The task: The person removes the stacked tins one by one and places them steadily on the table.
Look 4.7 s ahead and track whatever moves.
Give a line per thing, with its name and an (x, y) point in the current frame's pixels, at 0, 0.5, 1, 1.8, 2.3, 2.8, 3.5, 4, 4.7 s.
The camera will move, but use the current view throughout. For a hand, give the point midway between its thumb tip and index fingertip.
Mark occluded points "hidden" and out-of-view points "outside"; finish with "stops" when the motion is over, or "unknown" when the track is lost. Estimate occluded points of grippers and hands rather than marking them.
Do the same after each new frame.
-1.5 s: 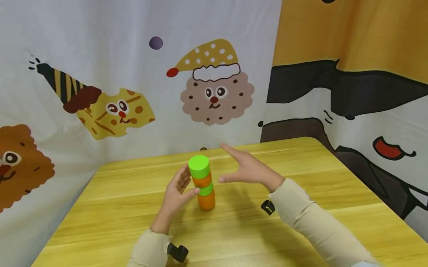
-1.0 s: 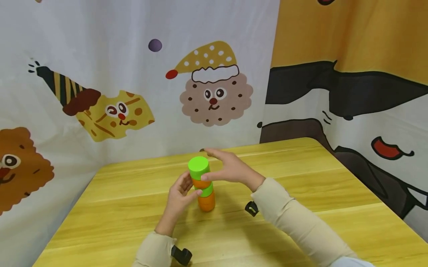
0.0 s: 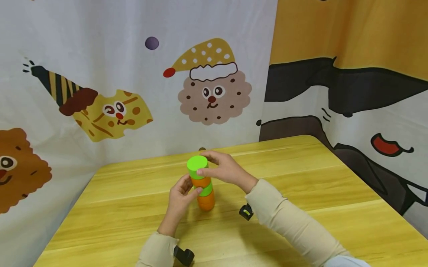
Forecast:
round green tin: (197, 166) (198, 166) (204, 159) (223, 160) (227, 176) (226, 189) (227, 194) stops
right hand: (196, 165) (197, 165) (204, 157) (223, 159) (226, 175) (226, 187) (227, 192) (227, 193) (230, 191)

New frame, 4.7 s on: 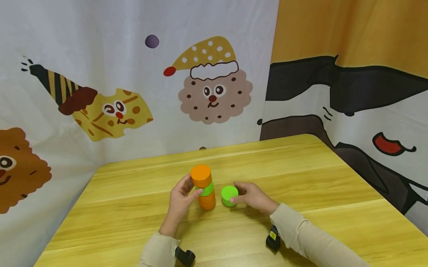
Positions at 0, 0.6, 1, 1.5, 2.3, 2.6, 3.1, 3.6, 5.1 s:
round orange tin: (201, 175) (201, 175) (201, 175) (201, 175) (216, 170) (224, 171) (237, 175) (244, 181) (249, 192)
right hand: (231, 191) (216, 168) (203, 170) (202, 171) (218, 166) (226, 167) (240, 172) (246, 178) (251, 189)

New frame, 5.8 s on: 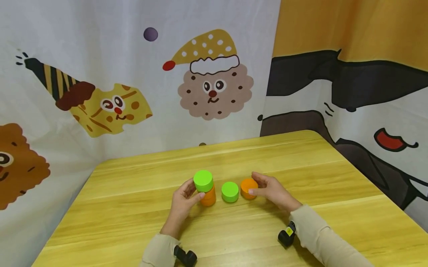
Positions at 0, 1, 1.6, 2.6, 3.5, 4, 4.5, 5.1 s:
round green tin: (203, 180) (203, 180) (203, 180) (206, 177) (226, 176) (238, 176) (247, 174) (257, 173)
right hand: (251, 182) (207, 174) (203, 176) (207, 173) (227, 172) (239, 172) (250, 171) (260, 170)

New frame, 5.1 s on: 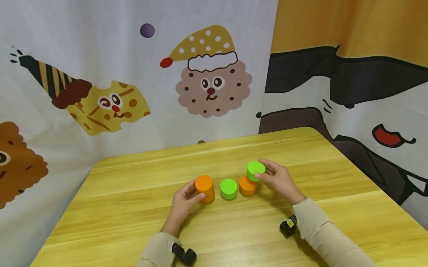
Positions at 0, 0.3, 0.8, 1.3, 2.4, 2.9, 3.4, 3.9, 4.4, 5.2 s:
round green tin: (255, 171) (262, 172) (265, 175) (266, 178) stops
right hand: (258, 167) (265, 168) (268, 171) (268, 176) (268, 178) (267, 165) (246, 160) (208, 175) (204, 182) (205, 181)

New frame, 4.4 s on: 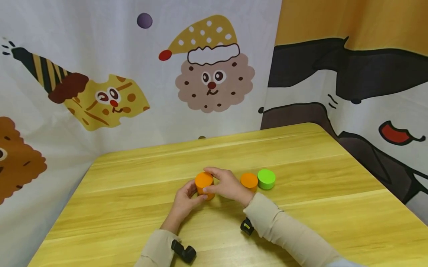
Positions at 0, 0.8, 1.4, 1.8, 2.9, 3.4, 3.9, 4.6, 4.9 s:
round orange tin: (204, 182) (205, 181) (224, 172) (240, 169) (280, 168) (287, 168) (287, 173) (284, 175) (284, 175)
right hand: (204, 180) (205, 178) (225, 169) (241, 166) (283, 164) (291, 164) (290, 168) (287, 172) (286, 172)

